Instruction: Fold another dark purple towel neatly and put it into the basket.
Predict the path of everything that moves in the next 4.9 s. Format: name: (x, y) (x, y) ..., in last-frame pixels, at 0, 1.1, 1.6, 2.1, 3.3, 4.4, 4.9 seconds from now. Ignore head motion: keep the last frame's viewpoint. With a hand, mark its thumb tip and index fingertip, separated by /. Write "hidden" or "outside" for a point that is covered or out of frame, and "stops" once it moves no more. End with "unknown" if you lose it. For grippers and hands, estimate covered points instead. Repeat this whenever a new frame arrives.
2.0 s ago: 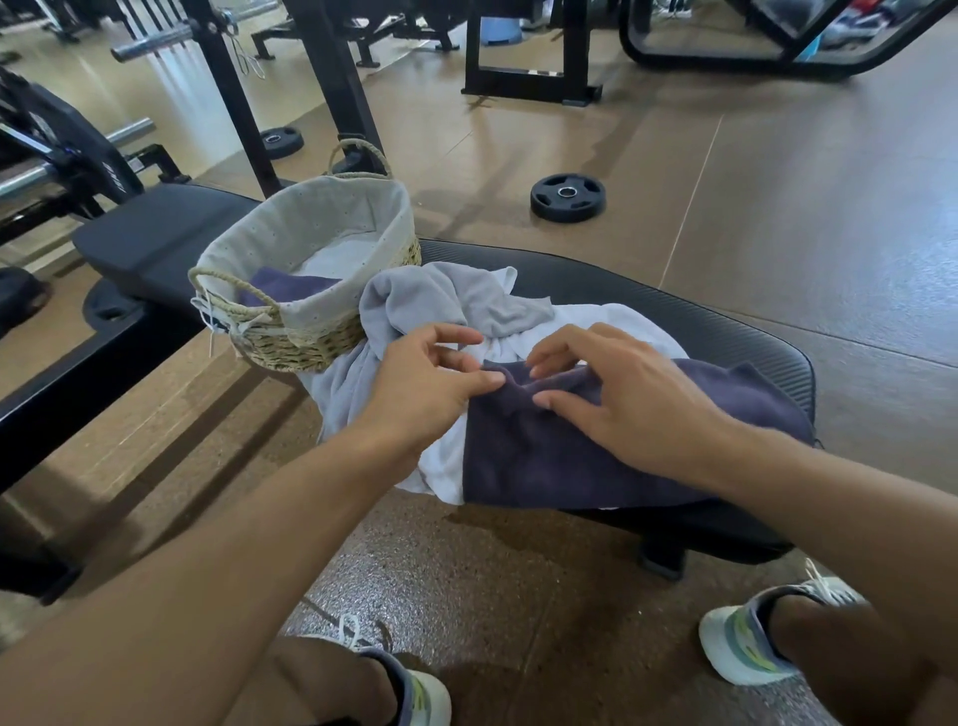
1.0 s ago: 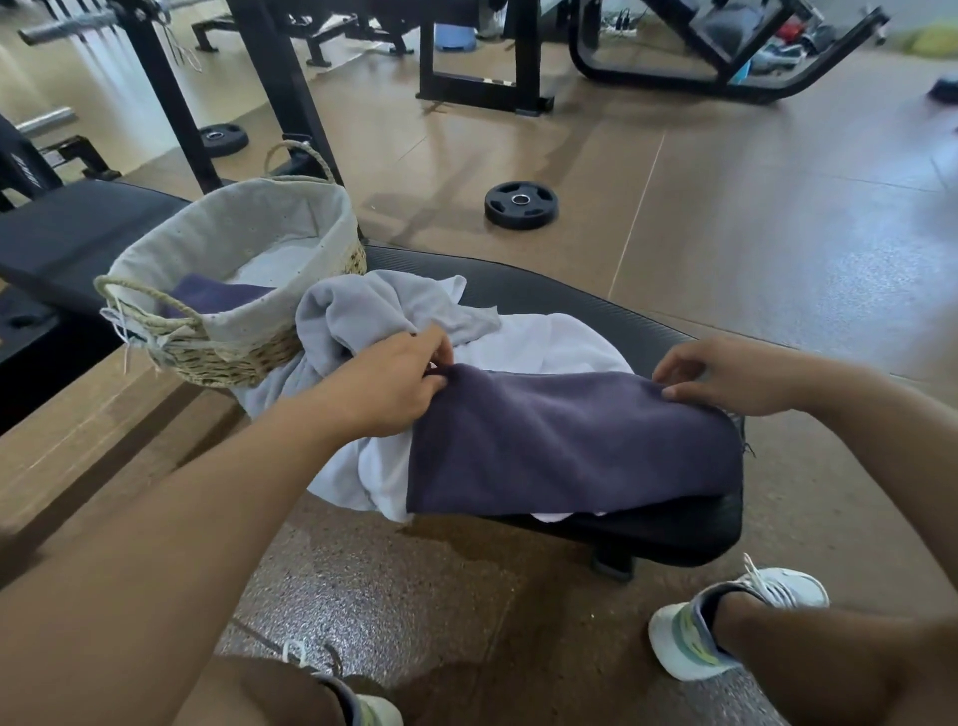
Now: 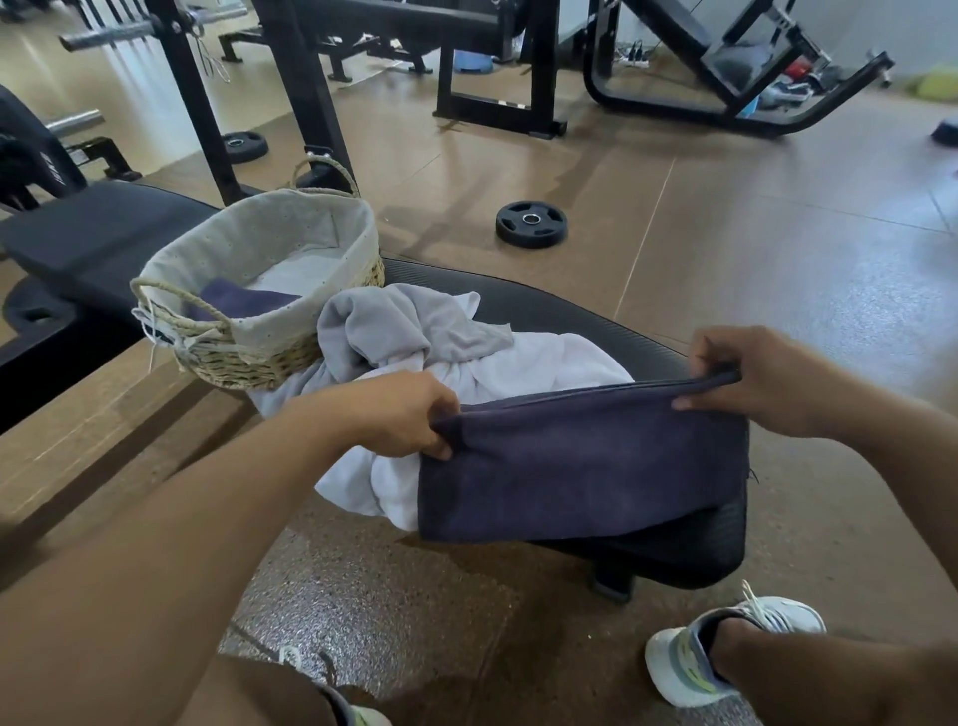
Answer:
dark purple towel: (584, 463) (592, 459) (591, 450) (544, 489) (546, 482) (556, 484) (570, 474)
left hand: (453, 449)/(448, 432) (445, 426)/(445, 409) (475, 370)/(464, 354) (532, 409)/(534, 412) (516, 419)/(521, 403) (527, 395)/(560, 400) (514, 381)/(508, 384)
right hand: (672, 406)/(705, 384) (708, 381)/(712, 391) (708, 428)/(700, 390) (538, 439)/(547, 408) (549, 429)/(532, 411) (540, 423)/(540, 409) (555, 425)/(590, 425)

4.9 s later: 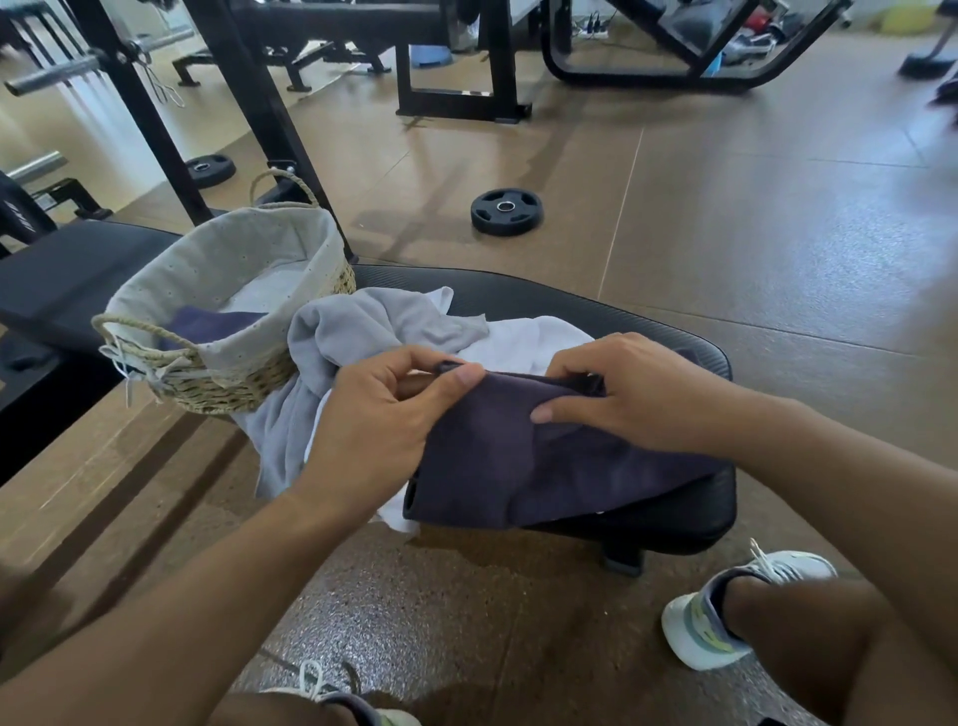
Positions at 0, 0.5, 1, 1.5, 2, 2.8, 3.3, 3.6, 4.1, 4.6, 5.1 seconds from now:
dark purple towel: (546, 455) (526, 421) (519, 421) (531, 448) (524, 435) (534, 446) (508, 422) (543, 425) (600, 420) (584, 433) (516, 451)
left hand: (476, 370)/(474, 373) (376, 321)/(375, 345) (360, 340)/(370, 362) (372, 384)/(393, 409) (360, 371)/(390, 395) (405, 319)/(409, 370) (351, 308)/(348, 348) (397, 314)/(386, 308) (579, 441)/(578, 379) (607, 498)/(591, 393) (459, 322)/(470, 382)
right hand: (528, 409)/(565, 405) (587, 392)/(604, 345) (636, 353)/(660, 353) (642, 368)/(630, 375) (691, 380)/(706, 375) (617, 350)/(599, 361) (655, 393)/(698, 380) (665, 363)/(671, 347) (680, 328)/(659, 295) (614, 346)/(609, 309) (485, 347)/(493, 328)

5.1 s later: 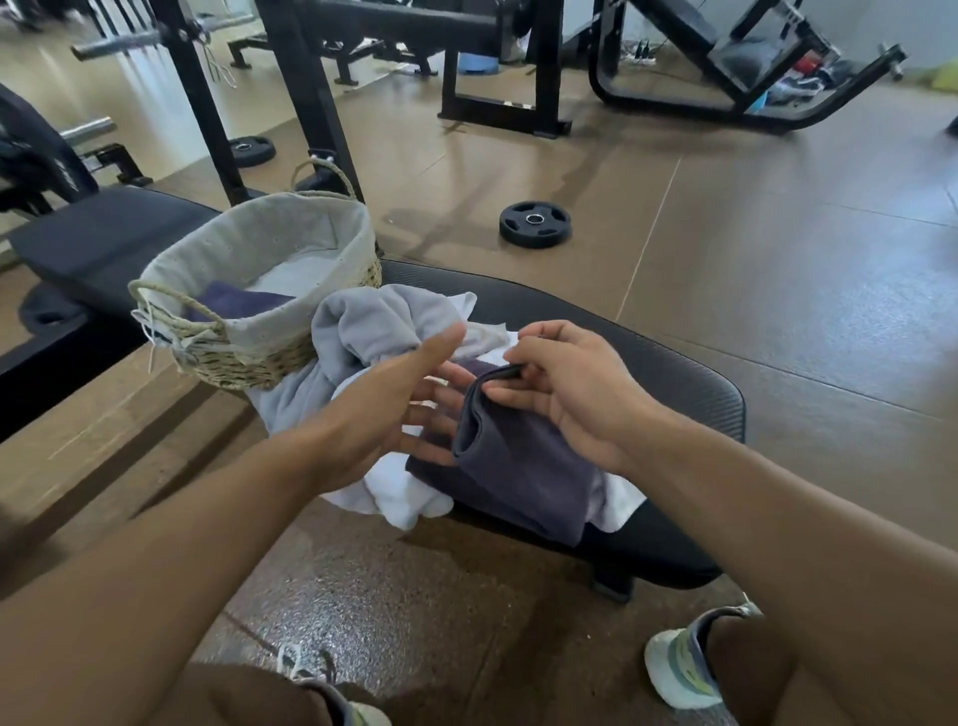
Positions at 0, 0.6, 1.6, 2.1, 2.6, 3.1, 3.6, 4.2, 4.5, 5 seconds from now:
dark purple towel: (521, 464) (495, 445) (501, 445) (531, 431) (553, 447) (554, 454) (552, 455) (569, 394) (541, 438) (534, 438)
left hand: (483, 331)/(484, 391) (429, 424)/(425, 407) (452, 447)/(426, 447) (497, 424)/(487, 395) (536, 457)/(515, 401) (543, 433)/(497, 398) (544, 411)/(538, 387) (543, 418)/(482, 393) (505, 490)/(484, 458) (482, 426)/(462, 444)
right hand: (503, 358)/(513, 341) (514, 386)/(509, 361) (529, 389)/(534, 368) (528, 403)/(512, 297) (571, 471)/(640, 404) (567, 440)/(603, 393) (562, 436)/(578, 410) (600, 384)/(630, 364) (593, 469)/(589, 442) (564, 401)/(569, 382)

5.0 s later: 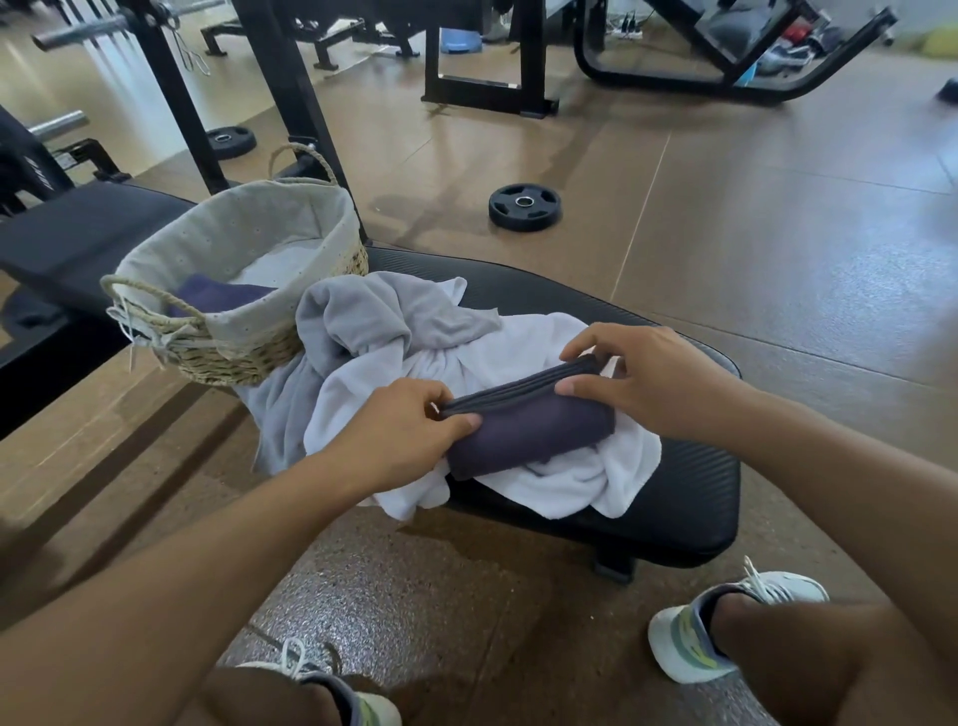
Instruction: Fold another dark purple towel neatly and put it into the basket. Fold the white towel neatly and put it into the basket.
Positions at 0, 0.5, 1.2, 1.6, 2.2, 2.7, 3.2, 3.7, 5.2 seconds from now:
dark purple towel: (530, 422) (527, 429) (512, 424) (430, 405) (248, 239) (289, 274) (279, 282) (273, 289) (273, 276)
white towel: (566, 464) (566, 464) (566, 464) (566, 464) (566, 464) (566, 464) (566, 464) (566, 464) (658, 341)
left hand: (477, 412)/(457, 431) (479, 431)/(472, 386) (480, 390)/(472, 383) (385, 356)/(362, 339) (170, 302)/(121, 281) (202, 313)/(89, 275) (205, 319)/(85, 276) (195, 308)/(59, 273) (444, 424)/(441, 323)
right hand: (559, 382)/(564, 362) (553, 402)/(566, 386) (516, 408)/(494, 376) (436, 374)/(415, 348) (273, 206)/(262, 206) (298, 259)/(313, 261) (258, 252)/(268, 243) (234, 283)/(253, 246) (776, 269)/(769, 247)

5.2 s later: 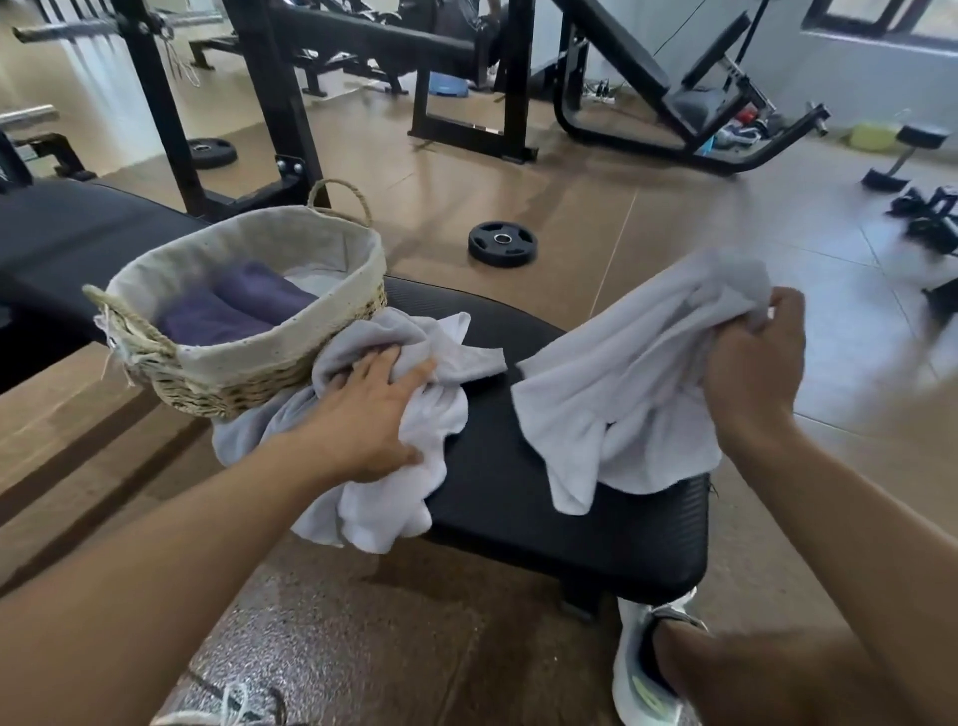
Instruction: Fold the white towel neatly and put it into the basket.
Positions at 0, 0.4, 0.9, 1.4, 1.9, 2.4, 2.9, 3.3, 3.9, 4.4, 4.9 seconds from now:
white towel: (636, 382) (597, 366) (567, 402) (525, 461) (500, 463) (511, 468) (529, 461) (528, 455) (548, 494) (550, 503) (553, 506)
left hand: (427, 453)/(431, 351) (429, 395)/(428, 330) (521, 439)/(508, 404) (466, 429)/(447, 435) (405, 519)/(396, 503) (409, 519)/(390, 514) (414, 491)/(396, 491) (445, 362)/(437, 364) (501, 414)/(529, 396) (530, 434)/(539, 411) (540, 446)/(541, 427)
right hand: (747, 324)/(742, 304) (661, 321)/(659, 309) (612, 351)/(611, 334) (603, 365)/(622, 336) (527, 501)/(520, 440) (565, 393)/(577, 392) (632, 350)/(628, 324) (552, 410)/(564, 408) (522, 419)/(536, 418) (527, 428)/(529, 420) (535, 436)/(542, 431)

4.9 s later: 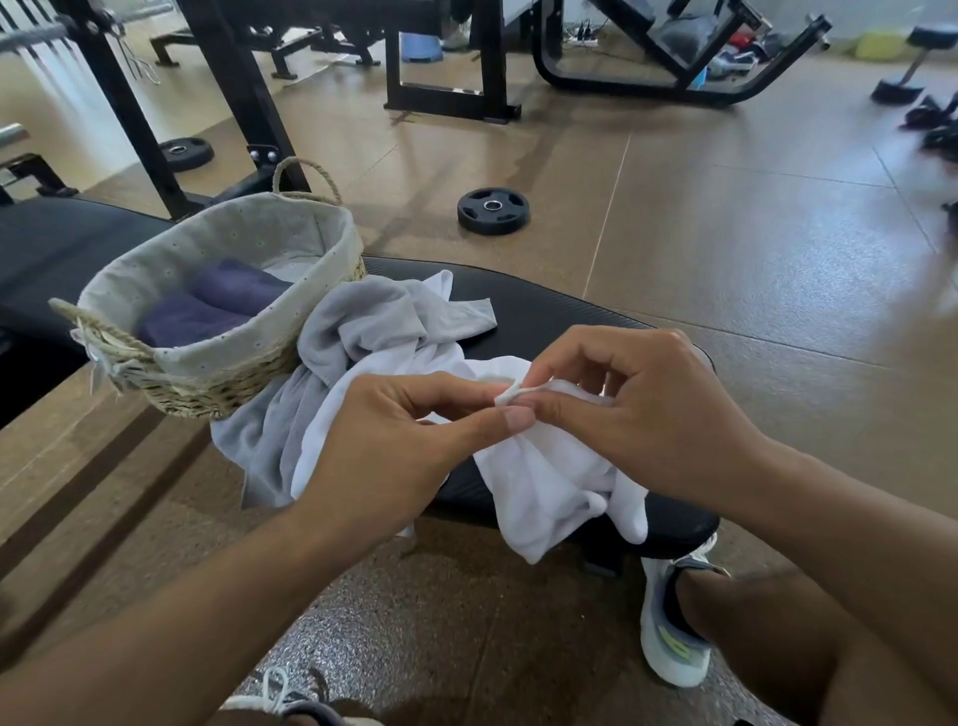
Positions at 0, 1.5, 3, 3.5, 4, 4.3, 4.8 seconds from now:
white towel: (551, 472) (385, 585) (507, 489) (469, 515) (509, 531) (517, 532) (507, 541)
left hand: (522, 412)/(522, 392) (234, 503)/(236, 500) (404, 353)/(398, 386) (466, 399)/(491, 416) (493, 422)/(533, 432) (494, 430)/(539, 434) (497, 448)/(501, 447)
right hand: (517, 402)/(526, 396) (610, 496)/(618, 473) (595, 404)/(568, 409) (530, 448)/(492, 447) (520, 444)/(525, 438) (521, 450)/(523, 438) (526, 451)/(524, 443)

